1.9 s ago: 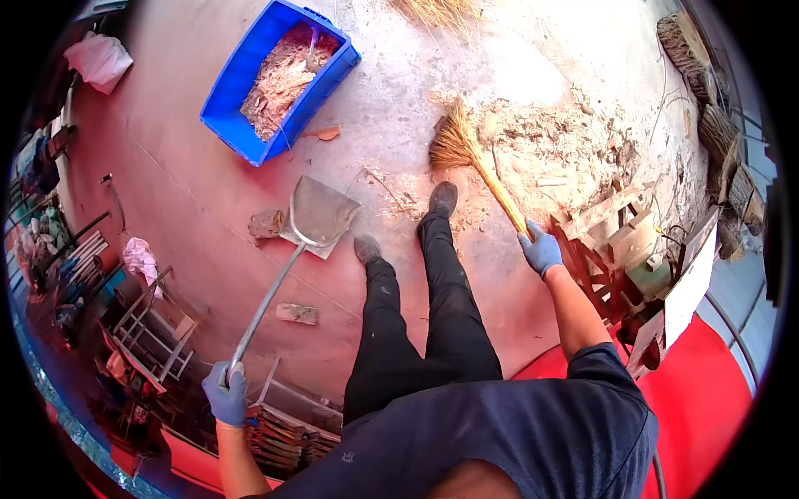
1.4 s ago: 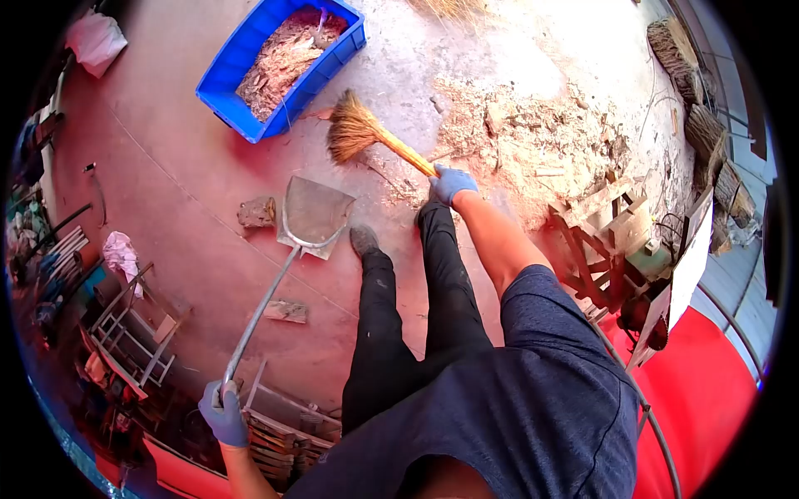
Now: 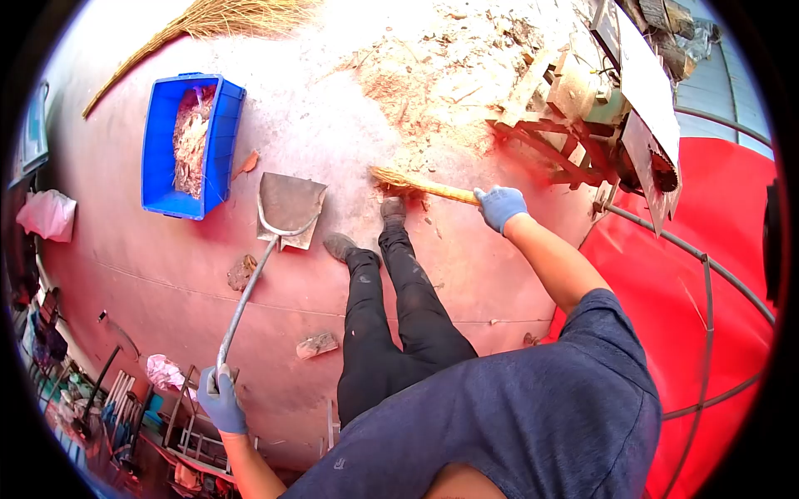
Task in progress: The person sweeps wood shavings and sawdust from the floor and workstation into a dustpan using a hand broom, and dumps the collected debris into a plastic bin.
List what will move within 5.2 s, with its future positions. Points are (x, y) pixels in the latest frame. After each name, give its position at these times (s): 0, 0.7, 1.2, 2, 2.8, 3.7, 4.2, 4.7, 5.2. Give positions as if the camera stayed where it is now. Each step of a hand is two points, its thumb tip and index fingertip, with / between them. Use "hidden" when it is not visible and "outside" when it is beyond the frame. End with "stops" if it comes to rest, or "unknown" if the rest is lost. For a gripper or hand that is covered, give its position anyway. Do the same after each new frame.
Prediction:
short straw hand broom: (424, 186) (475, 199) (515, 146) (469, 49) (438, 54) (440, 2) (418, 40) (447, 107) (504, 272)
long-handled metal dustpan: (290, 212) (336, 123) (423, 11) outside outside outside outside (325, 41) (88, 244)
left hand: (219, 369)/(224, 375) (206, 198)/(203, 214) outside outside outside outside outside (163, 113)/(167, 139) unknown
right hand: (481, 200)/(481, 190) (487, 274)/(492, 276) (490, 164)/(494, 168) (463, 85)/(463, 89) (431, 103)/(431, 106) (439, 34)/(445, 32) (446, 94)/(446, 94) (504, 266)/(511, 210) (482, 381)/(506, 348)

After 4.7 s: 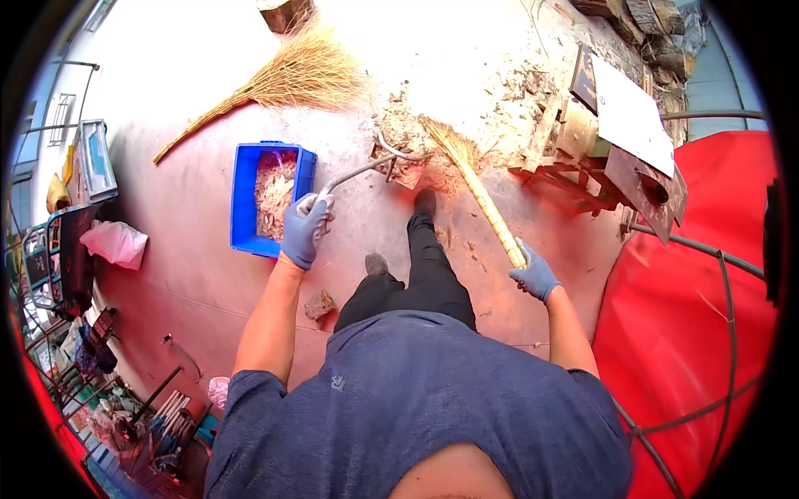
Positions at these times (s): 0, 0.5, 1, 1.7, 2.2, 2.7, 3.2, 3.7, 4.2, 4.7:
short straw hand broom: (472, 181) (522, 284) (531, 346) (514, 354) (522, 339) (527, 332) (523, 309) (502, 217) (424, 93) (424, 112)
long-handled metal dustpan: (402, 156) (319, 190) (250, 222) (237, 194) (226, 185) (239, 199) (322, 190) (360, 156) stops
left hand: (328, 197)/(328, 210) (140, 328)/(152, 334) (238, 250)/(228, 256) (340, 273)/(338, 268) (338, 272)/(337, 266) (200, 207)/(188, 216) (141, 233)/(149, 249) (331, 112)/(317, 121) (409, 136)/(398, 134) (452, 159)/(443, 155)
right hand: (513, 275)/(517, 240) (513, 367)/(531, 343) (523, 394)/(534, 377) (500, 415)/(514, 397) (514, 398)/(527, 378) (521, 387)/(531, 367) (520, 346)/(520, 346) (498, 273)/(501, 271) (411, 158)/(425, 144) (494, 146)/(495, 150)

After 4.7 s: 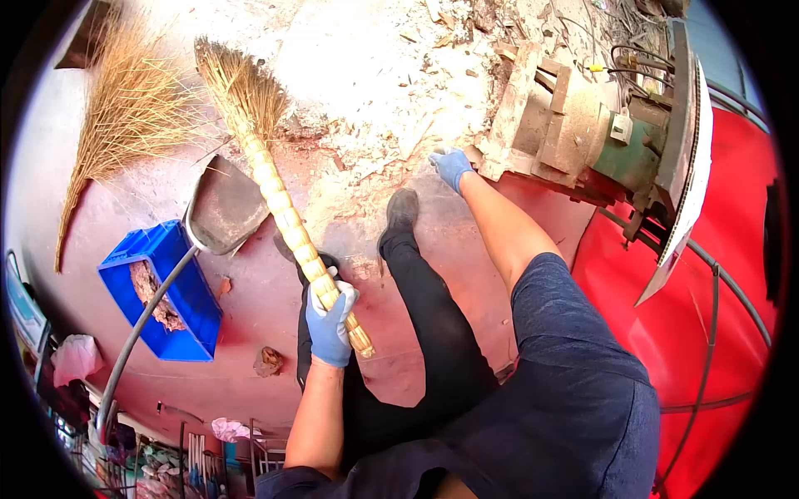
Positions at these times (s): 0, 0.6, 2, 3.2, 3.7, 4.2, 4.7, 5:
short straw hand broom: (271, 185) (294, 160) (463, 60) (451, 36) (364, 125) (452, 114) (478, 118) (462, 121)
short brown piece of wood: hidden (435, 126) (463, 237) stops
left hand: (348, 294)/(333, 273) (359, 247)/(346, 232) (381, 215)/(386, 211) (366, 218)/(372, 213) (356, 217)/(365, 211) (341, 219)/(352, 212) (317, 222)/(330, 213) (325, 221)/(338, 213)
right hand: (429, 155)/(430, 156) (419, 128)/(436, 118) (453, 128)/(464, 122) (461, 154)/(476, 131) (399, 248)/(408, 227) (395, 201)/(407, 195) (443, 112)/(442, 116) (435, 159)/(442, 162)

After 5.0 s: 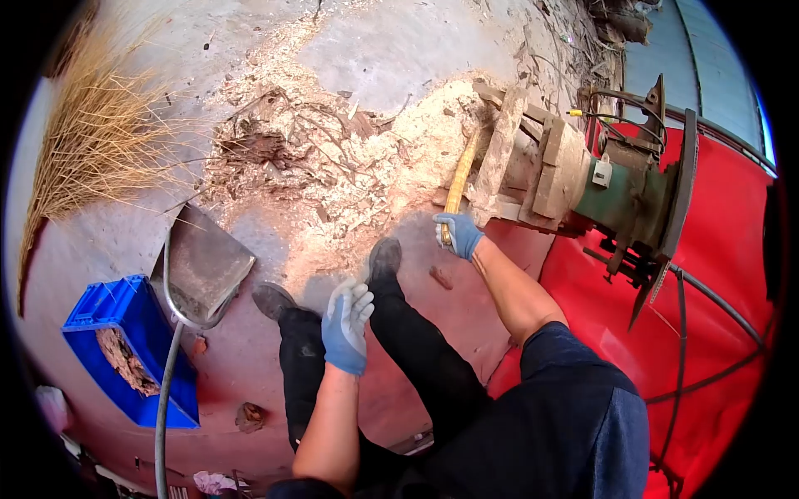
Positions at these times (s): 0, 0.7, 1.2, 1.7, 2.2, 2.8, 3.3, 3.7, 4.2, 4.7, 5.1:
short straw hand broom: (462, 175) (473, 183) (412, 223) (414, 233) (482, 324) (491, 258) (507, 241) (505, 233) (476, 292) (481, 272) (488, 273)
left hand: (341, 292)/(351, 280) (357, 279)/(360, 270) (337, 306)/(337, 292) unknown
right hand: (435, 213)/(442, 216) (461, 287)/(467, 278) (425, 335)/(419, 321) (389, 309)/(392, 315) (480, 405)/(483, 394) (489, 317)/(494, 304) (496, 284)/(502, 275) (495, 272)/(504, 266) (466, 358)/(471, 353) (460, 331)/(464, 326) (473, 331)/(479, 324)

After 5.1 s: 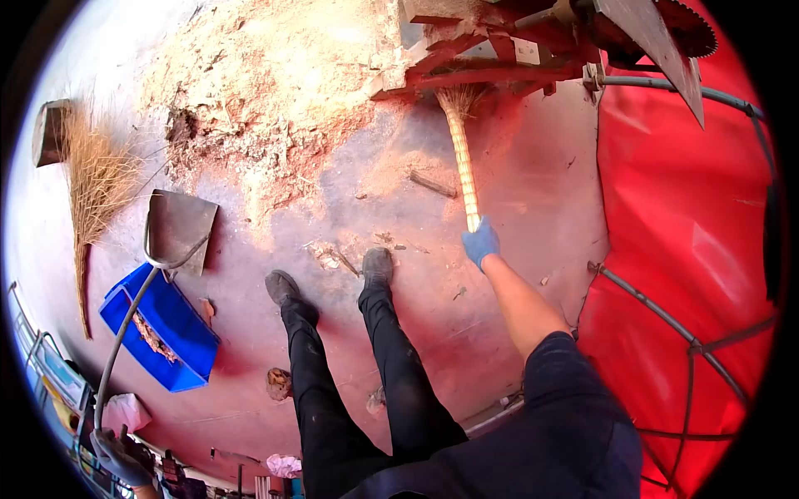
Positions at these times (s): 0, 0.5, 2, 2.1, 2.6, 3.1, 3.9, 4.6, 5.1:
short straw hand broom: (461, 150) (436, 190) (294, 255) (247, 241) (176, 216) (183, 13) (188, 192) (189, 180) (136, 48)
long-handled metal dustpan: (180, 232) (176, 233) (160, 241) (158, 243) (189, 264) (198, 221) (212, 211) (195, 233) (194, 238)
left hand: (96, 436)/(102, 429) (99, 432)/(106, 427) (64, 397)/(72, 404) (67, 405)/(75, 414) (75, 410)/(84, 422) (63, 383)/(74, 405) (46, 352)/(59, 365) (53, 374)/(61, 386) (60, 382)/(67, 392)
right hand: (467, 236)/(478, 226) (473, 295)/(485, 282) (290, 323)/(300, 325) (241, 275)/(244, 280) (197, 268)/(196, 270) (205, 57)/(219, 42) (249, 242)/(251, 186) (204, 255)/(211, 247) (172, 72)/(181, 53)

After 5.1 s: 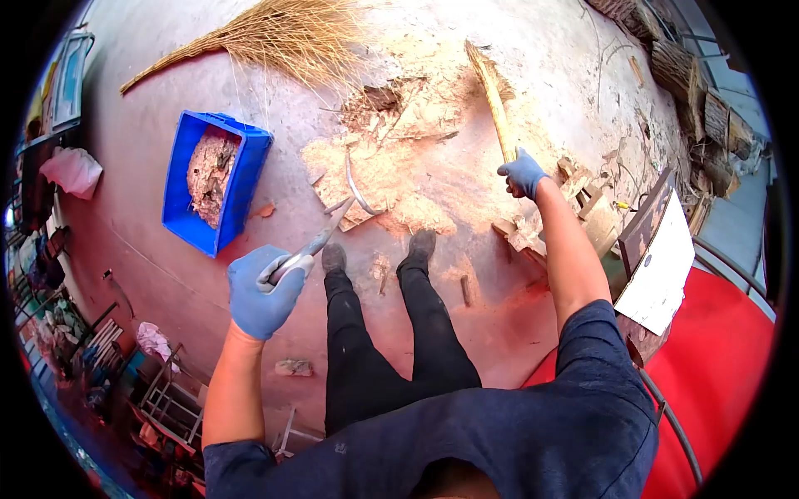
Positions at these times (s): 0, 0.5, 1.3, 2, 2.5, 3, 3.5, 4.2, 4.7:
short straw hand broom: (497, 110) (409, 186) (372, 301) (419, 472) (364, 466) (347, 468) (332, 474) (331, 467) (319, 460)
long-handled metal dustpan: (351, 193) (334, 198) (200, 383) (172, 432) (113, 387) (126, 321) (121, 297) (117, 323) (112, 323)
left hand: (303, 263)/(294, 272) (294, 265)/(284, 273) (192, 402)/(197, 391) (69, 406)/(75, 404) (46, 363)/(53, 360) (43, 264)/(49, 250) (36, 204)/(42, 190) (47, 223)/(52, 207) (48, 216)/(51, 200)
right hand: (497, 173)/(505, 164) (411, 259)/(419, 245) (376, 374)/(387, 350) outside/(405, 487) (345, 484)/(352, 479) (324, 488)/(331, 483) (311, 486)/(318, 481) (304, 486)/(312, 480) (301, 484)/(309, 479)

